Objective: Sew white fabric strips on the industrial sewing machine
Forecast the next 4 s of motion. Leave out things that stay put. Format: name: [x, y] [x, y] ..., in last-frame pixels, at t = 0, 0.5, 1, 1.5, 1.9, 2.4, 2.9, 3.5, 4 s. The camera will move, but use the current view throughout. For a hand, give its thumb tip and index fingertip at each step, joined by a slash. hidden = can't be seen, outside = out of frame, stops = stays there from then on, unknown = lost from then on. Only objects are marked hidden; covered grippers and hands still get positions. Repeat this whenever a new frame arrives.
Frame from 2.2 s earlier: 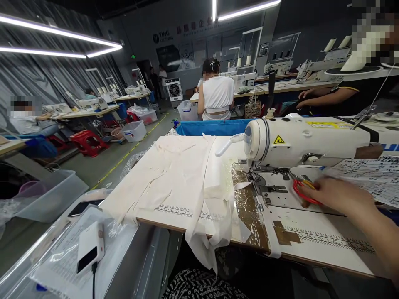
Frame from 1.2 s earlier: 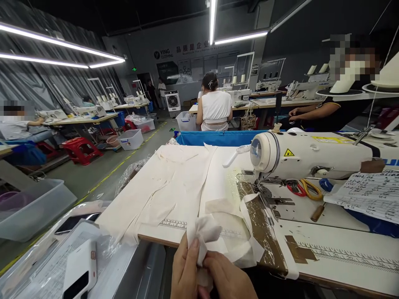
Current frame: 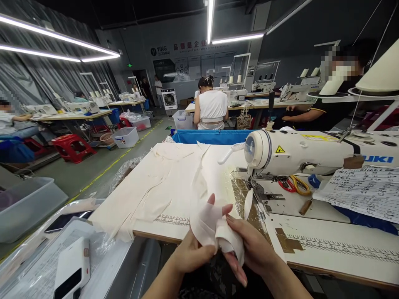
long white fabric strip: [215, 228] [196, 218] [212, 224] [191, 185] [189, 212] [230, 209] [210, 221] [167, 219] [160, 190]
white fabric piece: [208, 174] [208, 174] [208, 174] [208, 174] [208, 174] [208, 174] [219, 177] stops
left hand: [220, 248]/[216, 197] [199, 212]/[197, 191] [221, 228]/[223, 210] [125, 165]/[136, 163] [182, 191]/[178, 205] [207, 222]/[195, 223] [219, 206]/[210, 220] [176, 199]/[169, 208] [190, 157]/[182, 158]
right hand: [226, 213]/[226, 252] [215, 229]/[209, 217] [226, 221]/[223, 232] [280, 211]/[280, 229] [231, 247]/[233, 256] [277, 183]/[272, 185] [221, 193]/[220, 196] [229, 184]/[227, 189] [219, 188]/[214, 180]

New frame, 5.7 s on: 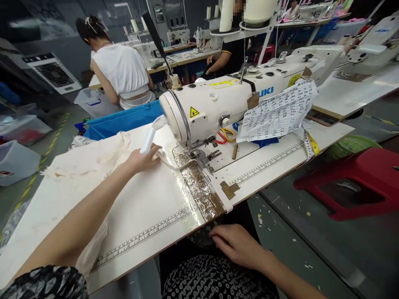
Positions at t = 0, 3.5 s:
right hand: [216, 237]/[209, 242] [218, 223]/[220, 228]

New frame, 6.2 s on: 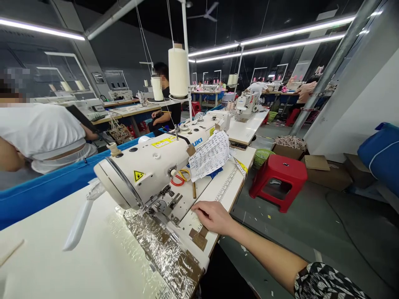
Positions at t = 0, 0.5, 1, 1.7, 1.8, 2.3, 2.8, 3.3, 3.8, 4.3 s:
metal bobbin case: hidden hidden outside [134, 281] [124, 288] outside [156, 288] [174, 298] outside outside
bobbin wound with white thread: hidden hidden hidden hidden [190, 109] outside hidden hidden hidden hidden
right hand: [197, 210]/[190, 212] [198, 212]/[191, 215] [191, 129]/[188, 124] unknown

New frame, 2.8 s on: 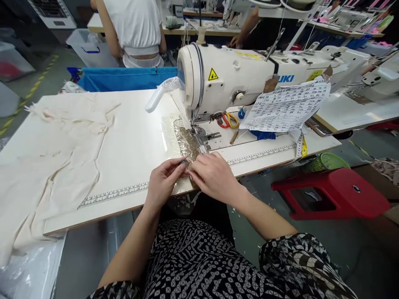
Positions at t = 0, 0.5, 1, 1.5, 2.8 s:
metal bobbin case: [186, 164] [195, 175] [184, 173] [177, 172] [146, 207]
left hand: [187, 165]/[187, 160] [200, 176]/[199, 170] [189, 173]/[188, 171] [181, 174]/[179, 166] [145, 212]/[149, 202]
right hand: [189, 167]/[193, 171] [195, 150]/[197, 158] [206, 156]/[207, 162] [185, 180]/[182, 186] [200, 169]/[202, 177]

